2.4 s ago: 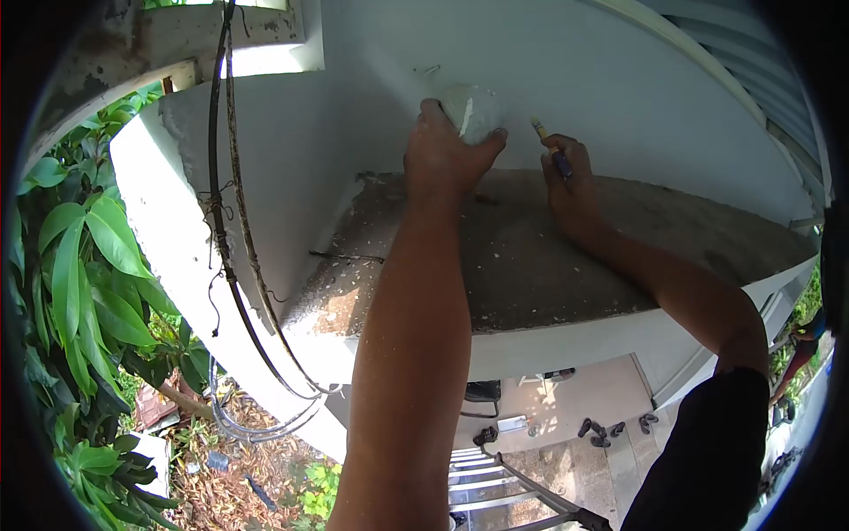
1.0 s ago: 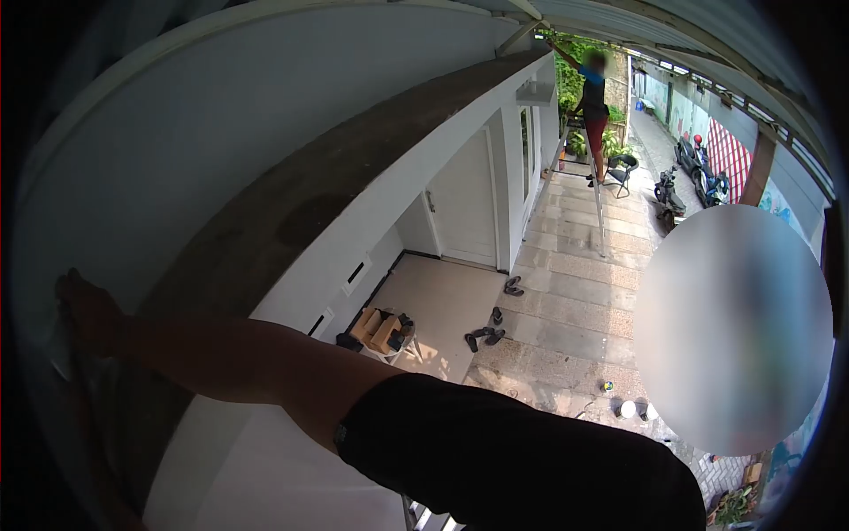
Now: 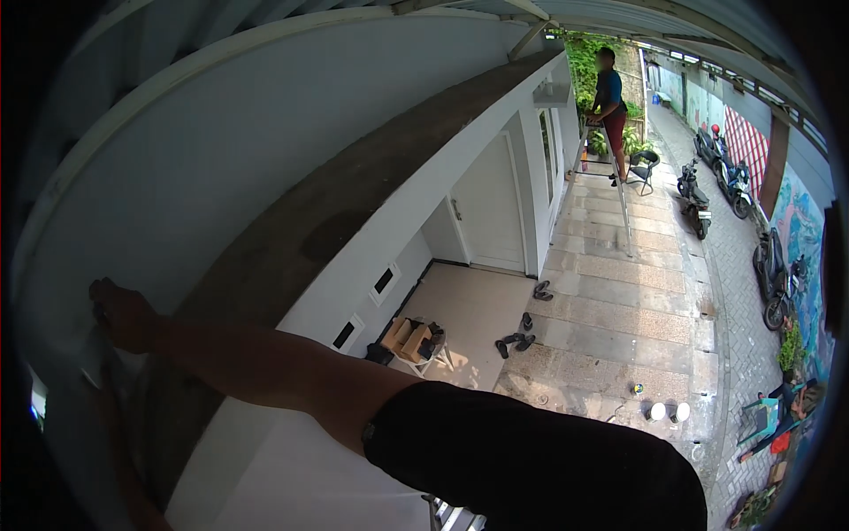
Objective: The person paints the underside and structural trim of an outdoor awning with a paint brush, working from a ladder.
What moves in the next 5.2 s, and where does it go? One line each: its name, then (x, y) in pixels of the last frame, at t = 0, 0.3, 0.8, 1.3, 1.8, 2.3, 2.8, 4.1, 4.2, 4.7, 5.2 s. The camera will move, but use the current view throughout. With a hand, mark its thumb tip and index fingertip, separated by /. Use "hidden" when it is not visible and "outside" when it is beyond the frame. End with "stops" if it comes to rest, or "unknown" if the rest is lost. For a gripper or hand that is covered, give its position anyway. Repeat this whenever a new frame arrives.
white plastic paint cup: (93, 356) (98, 355) (96, 354) (91, 354) (91, 355) (94, 358) (95, 355) (118, 355) (118, 354) (118, 359) (119, 361)
yellow and blue paint brush: (100, 311) (98, 308) (99, 307) (99, 304) (97, 307) (98, 306) (99, 307) (99, 319) (98, 313) (97, 277) (96, 296)
left hand: (102, 365)/(83, 368) (106, 363)/(87, 364) (103, 362)/(84, 362) (97, 363)/(80, 365) (99, 363)/(83, 365) (100, 364)/(87, 362) (103, 361)/(86, 364) (137, 365)/(100, 350) (136, 365)/(99, 351) (127, 365)/(101, 356) (124, 366)/(102, 351)
right hand: (102, 310)/(98, 298) (103, 312)/(97, 298) (103, 309)/(99, 296) (103, 309)/(100, 296) (102, 313)/(98, 299) (104, 314)/(98, 297) (103, 310)/(96, 296) (91, 322)/(105, 317) (88, 310)/(100, 307) (92, 250)/(96, 257) (86, 275)/(93, 279)

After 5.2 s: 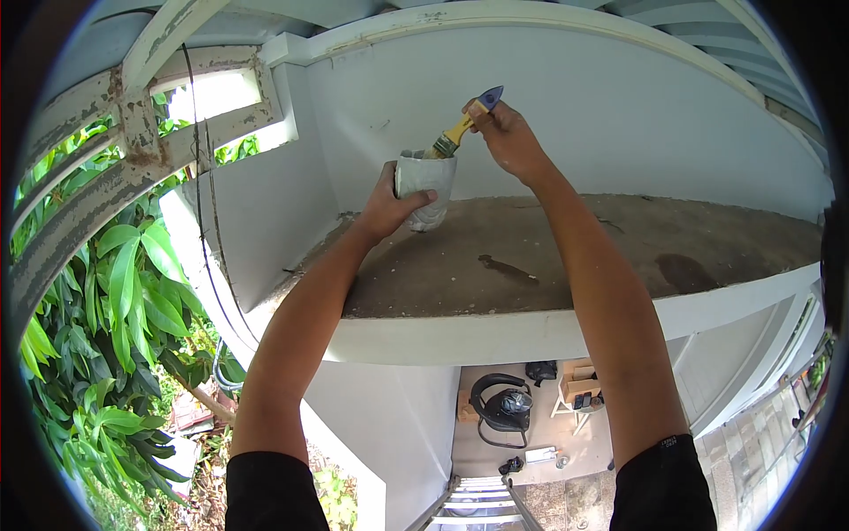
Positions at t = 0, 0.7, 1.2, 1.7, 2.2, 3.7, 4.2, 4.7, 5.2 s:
white plastic paint cup: (426, 186) (421, 186) (421, 195) (418, 193) (373, 173) (387, 176) stops
yellow and blue paint brush: (463, 126) (468, 114) (460, 127) (481, 112) (457, 46) (374, 34) (363, 45) (363, 59) (333, 63)
left hand: (433, 194)/(410, 165) (430, 196)/(404, 167) (429, 199)/(408, 179) (426, 195)/(402, 178) (388, 186)/(354, 169) (398, 199)/(364, 168) stops
right hand: (471, 103)/(465, 112) (479, 96)/(474, 102) (470, 105)/(461, 120) (501, 92)/(490, 102) (465, 41)/(467, 43) (360, 35)/(368, 32) (363, 54)/(365, 44) (370, 67)/(363, 59) (341, 68)/(334, 64)

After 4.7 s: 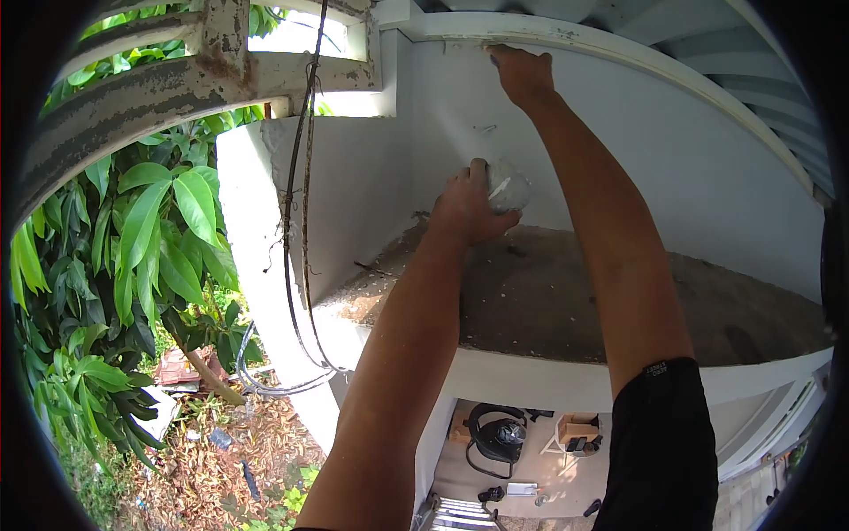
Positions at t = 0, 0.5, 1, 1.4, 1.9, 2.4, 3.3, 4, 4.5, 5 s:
yellow and blue paint brush: (494, 53) (463, 45) (459, 46) (506, 48) (486, 37) (550, 28) (536, 14) (522, 22) (643, 45) (583, 31)
right hand: (500, 64)/(492, 52) (472, 53)/(462, 47) (472, 64)/(466, 58) (511, 60)/(502, 46) (488, 44)/(486, 32) (548, 20)/(555, 26) (542, 9)/(546, 14) (512, 19)/(521, 22) (641, 40)/(642, 42) (585, 21)/(590, 37)

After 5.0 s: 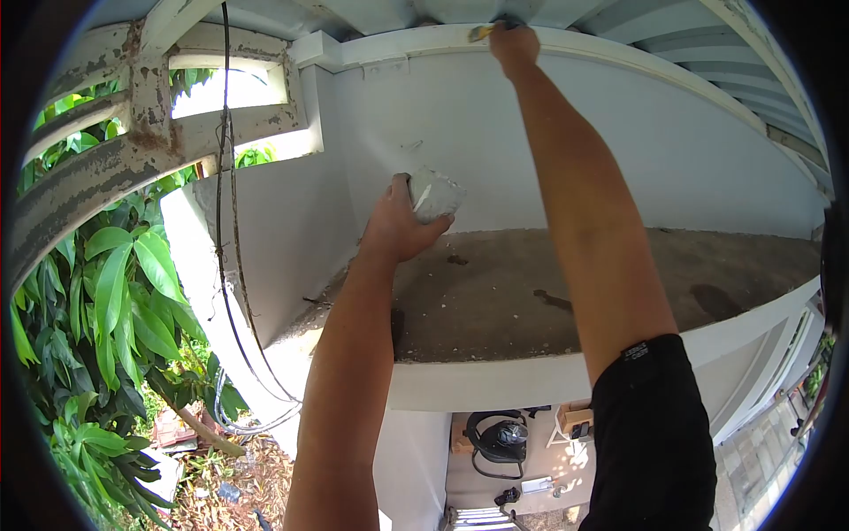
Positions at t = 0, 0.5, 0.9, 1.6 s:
yellow and blue paint brush: (492, 29) (437, 31) (542, 27) (552, 35)
right hand: (492, 19)/(501, 34) (433, 25)/(441, 31) (528, 27)/(533, 32) (537, 32)/(543, 41)

